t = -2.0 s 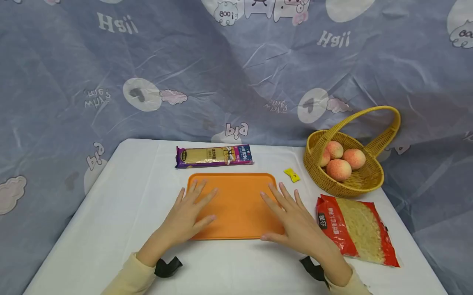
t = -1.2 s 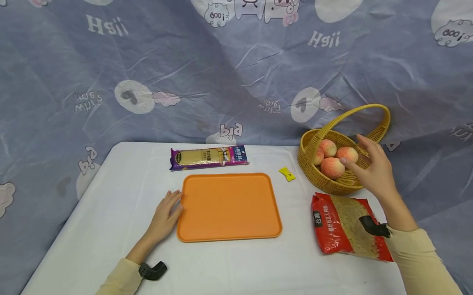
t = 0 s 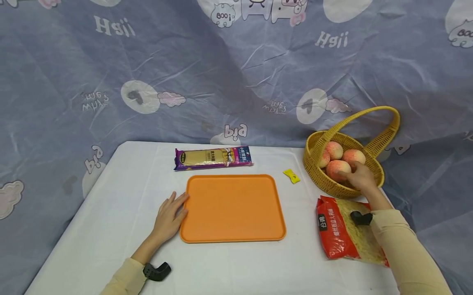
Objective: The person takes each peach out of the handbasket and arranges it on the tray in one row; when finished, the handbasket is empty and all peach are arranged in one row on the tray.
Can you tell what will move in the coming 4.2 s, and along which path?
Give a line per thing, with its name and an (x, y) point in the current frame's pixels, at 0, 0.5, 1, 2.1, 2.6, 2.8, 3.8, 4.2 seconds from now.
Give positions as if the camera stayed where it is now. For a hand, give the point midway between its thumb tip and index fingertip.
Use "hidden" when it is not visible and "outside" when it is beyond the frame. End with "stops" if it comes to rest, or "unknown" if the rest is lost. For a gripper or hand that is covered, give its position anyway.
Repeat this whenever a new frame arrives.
pink and yellow peach: (338, 170) (340, 170) (346, 164) (214, 191) (197, 201) stops
right hand: (351, 166) (352, 166) (356, 161) (220, 190) (202, 198) stops

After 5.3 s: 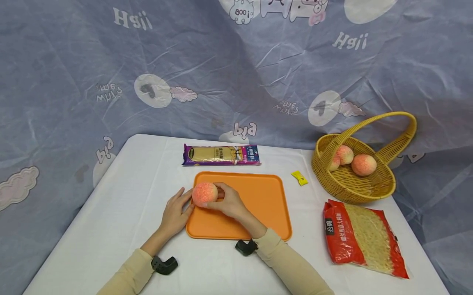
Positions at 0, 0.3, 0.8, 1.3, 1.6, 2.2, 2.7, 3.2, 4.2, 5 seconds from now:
right hand: (213, 194) (216, 193) (216, 192) (215, 196) (216, 195) (262, 207) (371, 145) (345, 146) (339, 160) (342, 158)

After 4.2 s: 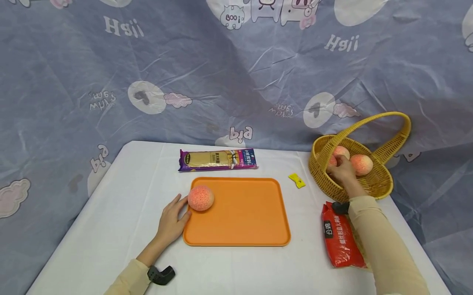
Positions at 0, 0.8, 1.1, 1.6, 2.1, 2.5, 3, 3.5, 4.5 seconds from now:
pink and yellow peach: (331, 163) (332, 163) (341, 157) (358, 163) (278, 180) (238, 191) (227, 198) stops
right hand: (336, 162) (338, 159) (347, 155) (368, 163) (286, 178) (245, 189) (233, 195) (232, 195) (338, 204)

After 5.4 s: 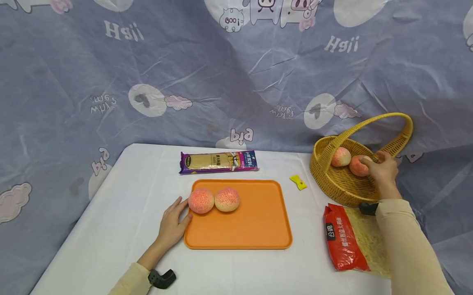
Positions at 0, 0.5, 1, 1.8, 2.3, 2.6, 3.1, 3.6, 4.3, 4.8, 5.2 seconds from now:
pink and yellow peach: (361, 166) (361, 165) (361, 165) (355, 164) (291, 186) (264, 193) (252, 201) stops
right hand: (378, 154) (369, 162) (370, 163) (363, 161) (300, 185) (271, 192) (258, 199) (258, 198) (259, 199) (258, 198) (262, 200)

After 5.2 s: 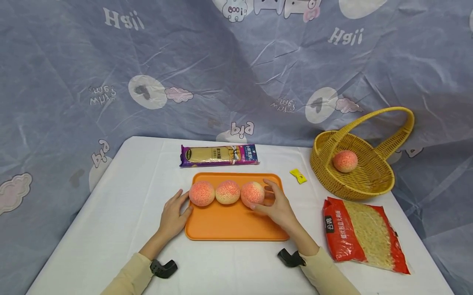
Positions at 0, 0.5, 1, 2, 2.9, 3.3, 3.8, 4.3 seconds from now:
pink and yellow peach: (345, 161) (345, 161) (345, 161) (347, 161) (333, 177) (293, 188) (279, 193) (277, 195)
right hand: (263, 193) (320, 207) (368, 139) (358, 157) (344, 174) (301, 186) (286, 191) (283, 193)

